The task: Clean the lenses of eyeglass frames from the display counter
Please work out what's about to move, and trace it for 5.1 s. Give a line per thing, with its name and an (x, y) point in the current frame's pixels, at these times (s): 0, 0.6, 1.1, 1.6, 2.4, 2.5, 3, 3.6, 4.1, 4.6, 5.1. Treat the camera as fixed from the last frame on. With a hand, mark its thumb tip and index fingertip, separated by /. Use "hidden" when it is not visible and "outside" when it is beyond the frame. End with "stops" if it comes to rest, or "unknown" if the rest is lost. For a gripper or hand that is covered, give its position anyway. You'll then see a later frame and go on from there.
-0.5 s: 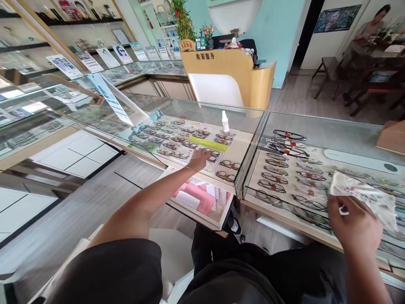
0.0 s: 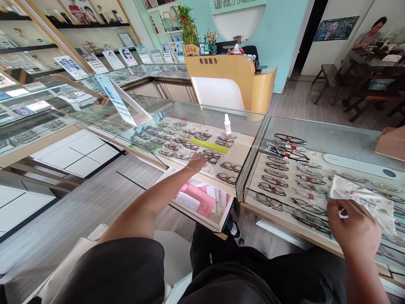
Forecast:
white cleaning cloth: (363, 201) (364, 200) (363, 197) (364, 198) (366, 201) (367, 201) (367, 201) (364, 201) (363, 200) (361, 196) (359, 194)
black and red eyeglasses bunch: (288, 152) (288, 152) (288, 152) (290, 151) (288, 153) (286, 155) (222, 212) (223, 186) (228, 162) (235, 155) (237, 154)
left hand: (207, 166)/(205, 162) (205, 168)/(205, 163) (241, 201)/(238, 203) (292, 154)/(289, 149) (284, 155)/(281, 153) (283, 157)/(280, 155) (220, 214)/(219, 213) (219, 188)/(219, 188) (225, 163)/(227, 162) (234, 158)/(235, 158) (237, 158)/(238, 152)

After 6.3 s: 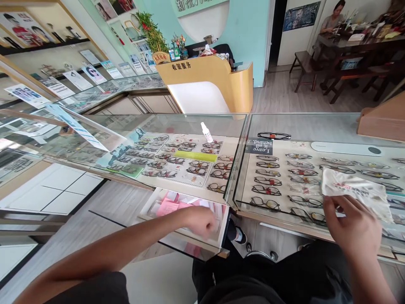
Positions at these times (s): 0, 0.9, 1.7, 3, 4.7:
white cleaning cloth: (356, 191) (364, 194) (360, 194) (347, 187) (373, 200)
black and red eyeglasses: (274, 136) (275, 135) hidden (229, 149) (228, 150)
left hand: (204, 236)/(203, 232) (279, 146)/(274, 145) unknown
right hand: (328, 199)/(329, 206) (329, 198)/(329, 209) (325, 200)/(327, 208) (323, 198)/(325, 206) (330, 188)/(327, 190)

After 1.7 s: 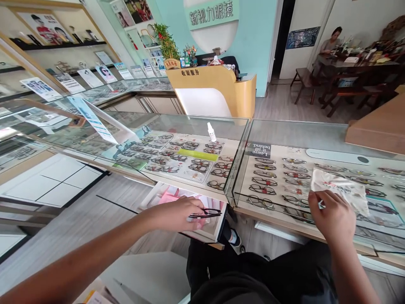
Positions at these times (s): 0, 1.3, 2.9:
white cleaning cloth: (340, 188) (330, 182) (352, 195)
right hand: (312, 194)/(314, 201) (310, 191)/(312, 199) (317, 185)/(315, 187)

